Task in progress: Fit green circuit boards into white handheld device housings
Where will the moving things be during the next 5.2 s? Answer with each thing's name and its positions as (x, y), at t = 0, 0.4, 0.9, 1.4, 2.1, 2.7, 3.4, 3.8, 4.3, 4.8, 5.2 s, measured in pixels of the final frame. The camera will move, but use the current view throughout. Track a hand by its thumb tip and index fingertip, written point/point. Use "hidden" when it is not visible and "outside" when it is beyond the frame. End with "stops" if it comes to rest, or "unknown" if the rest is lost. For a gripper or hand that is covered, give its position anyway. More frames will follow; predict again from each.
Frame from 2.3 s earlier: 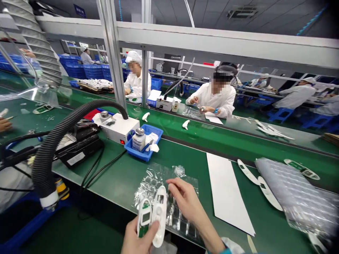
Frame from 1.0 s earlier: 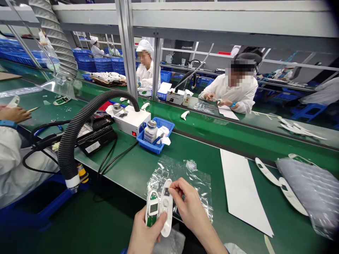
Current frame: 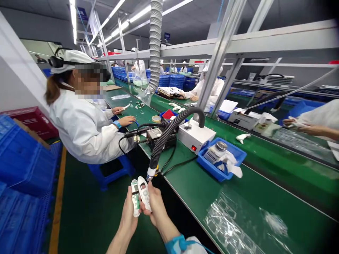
white housing with green circuit board: (136, 198) (141, 196) (145, 203) (168, 225) (214, 235) outside hidden hidden hidden hidden hidden
white front cover with buttons: (145, 194) (153, 196) (161, 208) (192, 238) (204, 236) outside outside hidden hidden outside outside
left hand: (135, 184)/(142, 192) (142, 184)/(150, 194) (143, 188)/(152, 197) (159, 205)/(168, 208) (196, 227)/(189, 217) unknown
right hand: (151, 180)/(144, 191) (157, 183)/(150, 193) (165, 192)/(156, 205) (197, 223)/(176, 223) (192, 245)/(184, 221) unknown

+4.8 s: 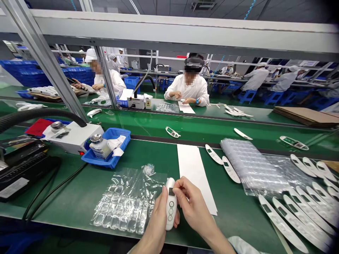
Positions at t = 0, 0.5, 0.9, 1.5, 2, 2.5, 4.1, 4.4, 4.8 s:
white housing with green circuit board: (169, 203) (166, 203) (169, 185) (130, 120) stops
white front cover with buttons: (171, 205) (168, 203) (170, 184) (129, 120) stops
white housing with green circuit board: (173, 132) (173, 132) (173, 132) (151, 129) (117, 182) (110, 192) (102, 192) outside outside
white front cover with buttons: hidden hidden hidden hidden hidden hidden (148, 193) (120, 227) (87, 222)
left hand: (166, 186)/(177, 199) (165, 189)/(172, 209) (153, 180)/(159, 177) (131, 172)/(137, 170) (147, 186)/(151, 183) (140, 189)/(141, 194) (132, 197)/(134, 200) (114, 234)/(107, 248) (85, 232)/(80, 243)
right hand: (176, 187)/(177, 196) (171, 188)/(170, 183) (170, 166)/(166, 169) (156, 133)/(157, 130) (147, 168)/(143, 173) (147, 185)/(148, 191) (155, 168)/(151, 172) (128, 190)/(124, 191) (121, 186)/(122, 191)

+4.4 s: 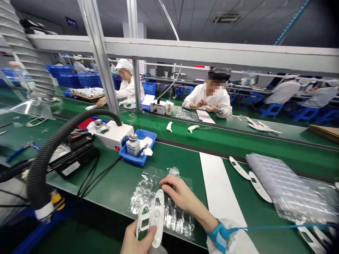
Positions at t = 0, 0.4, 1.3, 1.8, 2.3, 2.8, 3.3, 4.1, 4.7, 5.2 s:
white housing with green circuit board: (144, 221) (108, 216) (111, 223) (105, 228) outside outside outside outside (96, 239) (156, 227)
white front cover with buttons: (157, 217) (130, 207) (135, 216) (131, 220) (56, 242) (50, 243) (65, 240) outside (115, 233) (163, 226)
left hand: (154, 221)/(146, 233) (130, 214)/(124, 223) (134, 221)/(132, 226) (132, 226)/(128, 230) (20, 252)/(55, 243) (21, 246)/(53, 241) (34, 235)/(61, 231) (64, 249)/(80, 239) (111, 233)/(112, 219) unknown
right hand: (163, 186)/(158, 187) (152, 182)/(153, 187) (140, 194)/(142, 203) (131, 204)/(139, 205) (58, 226)/(57, 241) (53, 226)/(50, 244) (71, 223)/(62, 246) (104, 246)/outside outside/(110, 234) unknown

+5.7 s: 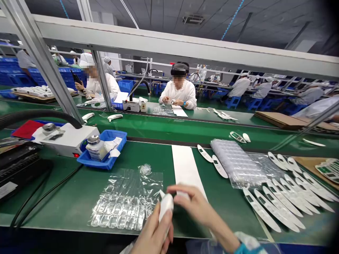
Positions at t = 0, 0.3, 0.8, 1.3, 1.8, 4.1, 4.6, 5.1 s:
white housing with green circuit board: (165, 208) (173, 189) (169, 196) (158, 207) (158, 207) (142, 123) stops
white front cover with buttons: (171, 210) (177, 194) (171, 198) (160, 208) (159, 209) (141, 124) stops
white housing with green circuit board: (237, 137) (237, 137) (237, 137) (237, 137) (237, 137) (164, 144) (132, 210) (101, 226)
white front cover with buttons: (246, 138) (246, 138) (246, 138) (246, 138) (246, 138) (164, 137) (134, 201) (115, 242)
left hand: (172, 203)/(174, 203) (179, 182)/(182, 189) (167, 180)/(179, 192) (148, 188)/(164, 207) (147, 189)/(164, 209) (139, 175)/(140, 166) (128, 223)/(137, 201) (125, 231)/(127, 216)
right hand: (173, 195)/(168, 191) (181, 174)/(180, 175) (184, 172)/(186, 177) (159, 189)/(160, 196) (158, 189)/(159, 196) (170, 147)/(168, 145) (148, 182)/(149, 185) (128, 209)/(124, 212)

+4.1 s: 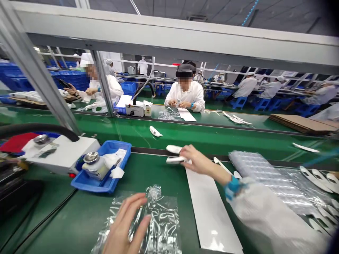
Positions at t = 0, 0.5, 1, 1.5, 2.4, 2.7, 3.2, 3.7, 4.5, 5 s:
white housing with green circuit board: (176, 160) outside outside outside outside outside outside outside hidden hidden
white front cover with buttons: (175, 150) outside outside outside outside outside outside outside hidden hidden
left hand: (151, 215)/(150, 197) outside outside outside outside outside outside outside outside outside
right hand: (183, 163)/(181, 160) (166, 234)/(166, 236) outside outside (116, 219)/(117, 224) (110, 226)/(112, 230) outside outside outside outside

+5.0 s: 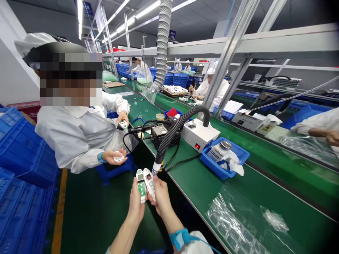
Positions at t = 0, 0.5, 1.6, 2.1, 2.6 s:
white housing with green circuit board: (141, 186) (180, 227) outside outside hidden
white front cover with buttons: (150, 184) (205, 245) outside outside hidden
left hand: (140, 177)/(148, 178) (177, 213)/(188, 223) outside outside unknown
right hand: (154, 173)/(148, 180) (215, 235)/(194, 237) outside outside outside

